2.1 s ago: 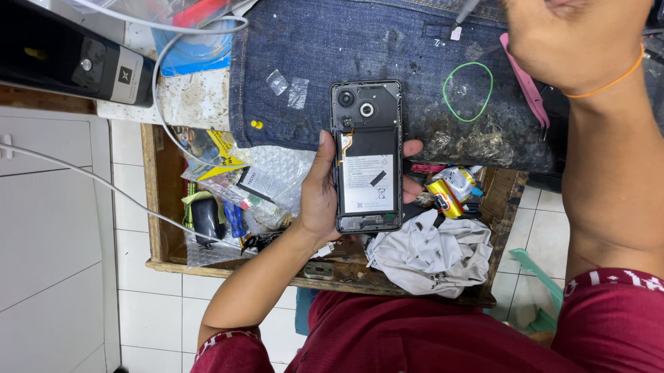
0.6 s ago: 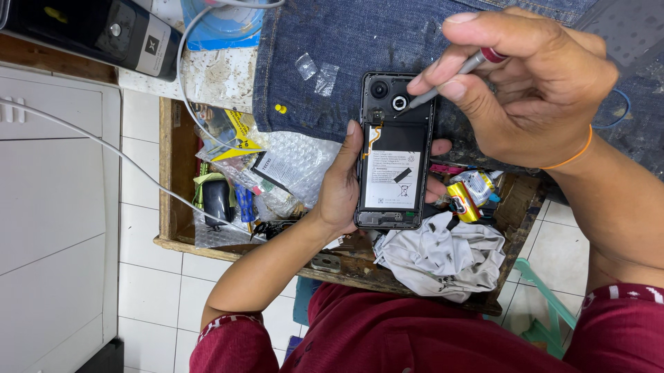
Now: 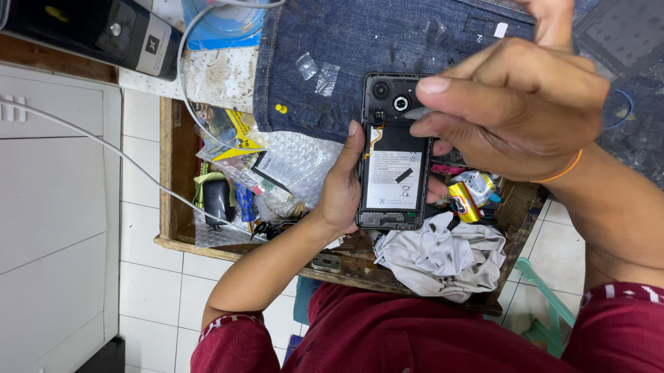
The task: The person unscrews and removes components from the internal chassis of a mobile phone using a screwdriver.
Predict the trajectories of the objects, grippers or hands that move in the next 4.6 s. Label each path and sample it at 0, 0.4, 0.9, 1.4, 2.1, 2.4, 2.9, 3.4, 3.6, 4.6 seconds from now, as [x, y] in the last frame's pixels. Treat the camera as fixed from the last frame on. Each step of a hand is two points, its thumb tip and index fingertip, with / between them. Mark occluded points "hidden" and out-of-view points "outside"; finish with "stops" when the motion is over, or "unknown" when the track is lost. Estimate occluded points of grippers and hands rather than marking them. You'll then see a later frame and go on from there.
black smartphone with back cover removed: [395, 151] [396, 151] [409, 163] stops
silver precision screwdriver with red cap: [427, 111] hidden hidden hidden [472, 45] [468, 47] [466, 49] [464, 53] [465, 50] [433, 78]
left hand: [348, 121]/[428, 132] [348, 121]/[430, 131] [368, 130]/[443, 138] [364, 129]/[440, 138] [372, 131]/[447, 143] stops

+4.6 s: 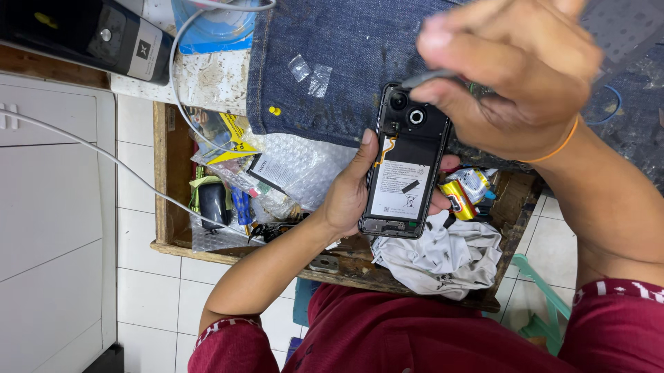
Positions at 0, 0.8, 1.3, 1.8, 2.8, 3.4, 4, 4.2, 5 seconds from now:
silver precision screwdriver with red cap: [427, 77] [470, 33] [487, 16] [493, 13] [489, 18] [476, 40] [475, 39] [471, 37] [454, 50]
right hand: [422, 79]/[431, 42] [571, 9]/[574, 32] outside/[546, 24] outside/[553, 21] [531, 12]/[531, 33] [485, 36]/[492, 38] [481, 26]/[491, 13] [476, 33]/[488, 19] [427, 68]/[477, 10]

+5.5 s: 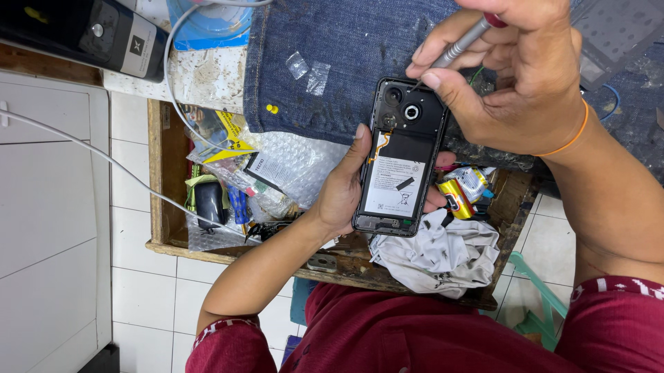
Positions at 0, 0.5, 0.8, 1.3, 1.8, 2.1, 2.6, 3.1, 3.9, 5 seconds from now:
silver precision screwdriver with red cap: [456, 50] [449, 72] [455, 72] [469, 43] [485, 17] [484, 13] [481, 14] [483, 14] [486, 13] [501, 39]
right hand: [430, 64]/outside [438, 77]/[457, 37] [433, 91]/[448, 53] [466, 50]/[477, 15] [496, 32]/[505, 1] [492, 30]/outside [491, 29]/outside [494, 26]/outside [500, 22]/outside [477, 56]/outside

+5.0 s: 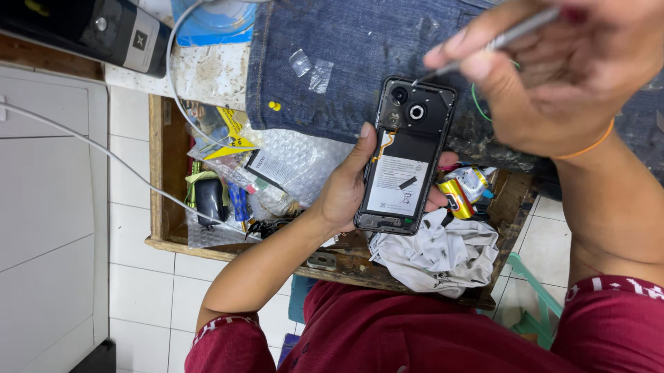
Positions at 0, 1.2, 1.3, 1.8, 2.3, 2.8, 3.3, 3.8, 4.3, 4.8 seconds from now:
silver precision screwdriver with red cap: [500, 41] [417, 81] [402, 96] [461, 47] [507, 10] [502, 12] [491, 21] [428, 78] stops
left hand: [361, 123]/[436, 138] [362, 123]/[438, 152] [361, 124]/[437, 147] [360, 123]/[434, 154] [360, 123]/[434, 132] [360, 123]/[434, 132] [360, 123]/[436, 133] [360, 121]/[433, 131] stops
right hand: [476, 58]/outside [411, 103]/[419, 88] [409, 100]/[416, 80] [400, 97]/[404, 66] [524, 8]/outside [521, 5]/outside [518, 19]/outside [418, 76]/[436, 18] [414, 77]/[429, 19] [415, 73]/[431, 19]

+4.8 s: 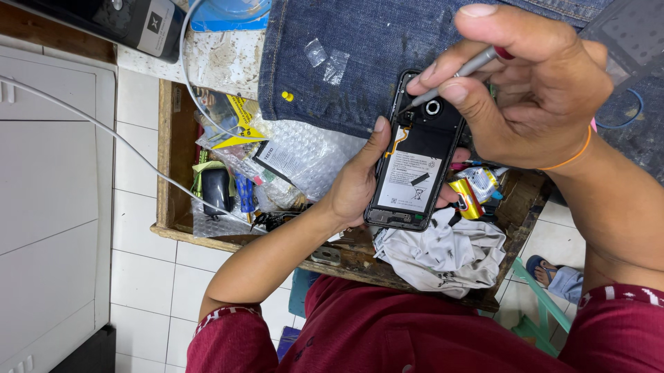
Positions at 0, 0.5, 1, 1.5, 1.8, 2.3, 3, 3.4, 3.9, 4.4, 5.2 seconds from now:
black smartphone with back cover removed: [416, 151] [416, 152] [416, 151] [415, 152] [417, 152] [414, 152] [419, 156] [408, 100] [387, 62] [390, 63] [387, 57]
silver precision screwdriver with red cap: [460, 76] [463, 76] [461, 76] [445, 95] [436, 105] [469, 89] [523, 65] outside outside [643, 74] [589, 56]
left hand: [377, 118]/[449, 129] [377, 118]/[450, 130] [377, 117]/[448, 129] [376, 118]/[447, 130] [379, 118]/[447, 150] [375, 119]/[443, 151] [374, 116]/[451, 128] [350, 76]/[448, 79] [325, 45]/[422, 19] [327, 46]/[420, 22] [326, 38]/[416, 13]
right hand: [446, 71]/[472, 13] [451, 69]/[476, 17] [448, 73]/[473, 22] [439, 92]/[455, 54] [431, 122]/[434, 97] [421, 133]/[419, 132] [511, 82]/[568, 35] outside outside [600, 80]/outside [585, 48]/outside

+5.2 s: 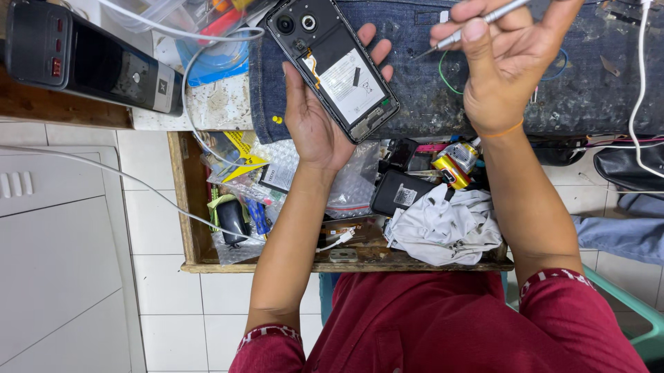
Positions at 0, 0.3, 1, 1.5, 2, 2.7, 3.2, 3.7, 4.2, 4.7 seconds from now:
black smartphone with back cover removed: [332, 65] [330, 64] [328, 66] [327, 65] [325, 65] [326, 67] [538, 107] [573, 133] [356, 81] [333, 74]
silver precision screwdriver with red cap: [479, 24] [449, 48] [447, 50] [453, 52] [453, 67] [431, 89] [609, 162] [630, 191] [489, 88] [483, 12]
left hand: [282, 64]/[343, 29] [279, 63]/[340, 27] [277, 64]/[336, 28] [275, 65]/[336, 29] [274, 71]/[335, 31] [276, 76]/[337, 33] [483, 87]/[567, 89] [521, 109]/[601, 115] [308, 84]/[369, 43] [283, 82]/[348, 38]
right hand: [471, 19]/outside [447, 46]/outside [445, 50]/outside [442, 56]/outside [429, 74]/[485, 37] [427, 80]/[445, 59] [598, 154]/[615, 139] [644, 211]/[645, 203] [467, 86]/[520, 46] [455, 17]/outside

